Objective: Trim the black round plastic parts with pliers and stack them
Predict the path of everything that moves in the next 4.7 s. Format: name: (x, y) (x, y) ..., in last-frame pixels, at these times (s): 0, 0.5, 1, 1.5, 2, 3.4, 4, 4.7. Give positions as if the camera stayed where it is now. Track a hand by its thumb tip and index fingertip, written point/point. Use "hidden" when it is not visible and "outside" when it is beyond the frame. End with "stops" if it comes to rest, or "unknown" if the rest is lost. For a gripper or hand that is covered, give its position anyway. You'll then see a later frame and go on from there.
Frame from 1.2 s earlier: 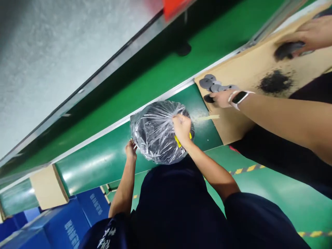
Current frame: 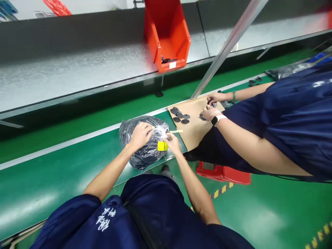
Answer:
left hand: (153, 131)/(154, 130) (150, 142)/(148, 143) (157, 145)/(156, 144) (155, 138)/(156, 138) (158, 132)/(157, 135) (155, 140)/(157, 141) (156, 146)/(150, 144) (144, 147)/(136, 148)
right hand: (162, 137)/(164, 135) (154, 146)/(154, 145) (156, 146)/(157, 149) (159, 138)/(158, 133) (157, 135)/(157, 134) (156, 144)/(157, 144) (160, 140)/(162, 151) (158, 151)/(162, 154)

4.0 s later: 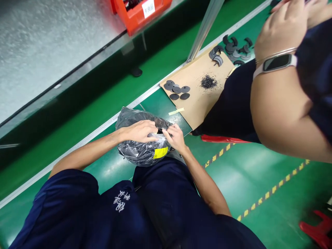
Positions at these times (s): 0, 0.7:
left hand: (158, 138)/(152, 136) (145, 144)/(137, 146)
right hand: (161, 130)/(166, 138) (162, 139)/(168, 139)

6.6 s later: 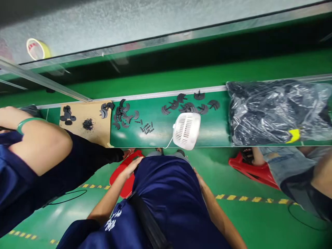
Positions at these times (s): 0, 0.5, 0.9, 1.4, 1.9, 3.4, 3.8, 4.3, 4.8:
small white desk fan: (187, 131) (187, 131) (187, 131) (187, 131) (187, 131) (195, 130) stops
stack of black crescent plastic parts: (199, 95) (199, 95) (199, 95) (199, 95) (196, 94) (156, 105) (142, 124) (153, 114) (158, 113)
loose pile of black crescent plastic parts: (189, 107) (189, 107) (189, 107) (190, 109) (171, 112) (161, 113) (161, 113) (169, 114) (169, 114)

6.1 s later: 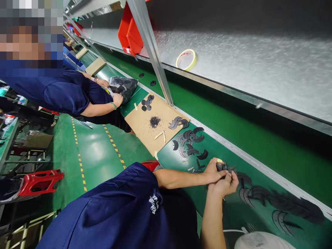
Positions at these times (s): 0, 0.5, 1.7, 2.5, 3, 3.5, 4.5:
stack of black crescent plastic parts: (224, 168) (175, 124) (170, 120) stops
small bunch of black crescent plastic parts: (247, 196) (247, 196) (217, 201) (211, 203) (221, 197) (217, 179) (169, 130)
left hand: (227, 172)/(222, 162) (177, 125)/(174, 127) (172, 119)/(171, 116) (205, 198)/(226, 199) unknown
right hand: (224, 166)/(225, 161) (174, 127)/(179, 128) (203, 184)/(207, 185) (208, 201)/(218, 207) (225, 187)/(227, 189) (210, 170)/(217, 175) (183, 154)/(184, 155)

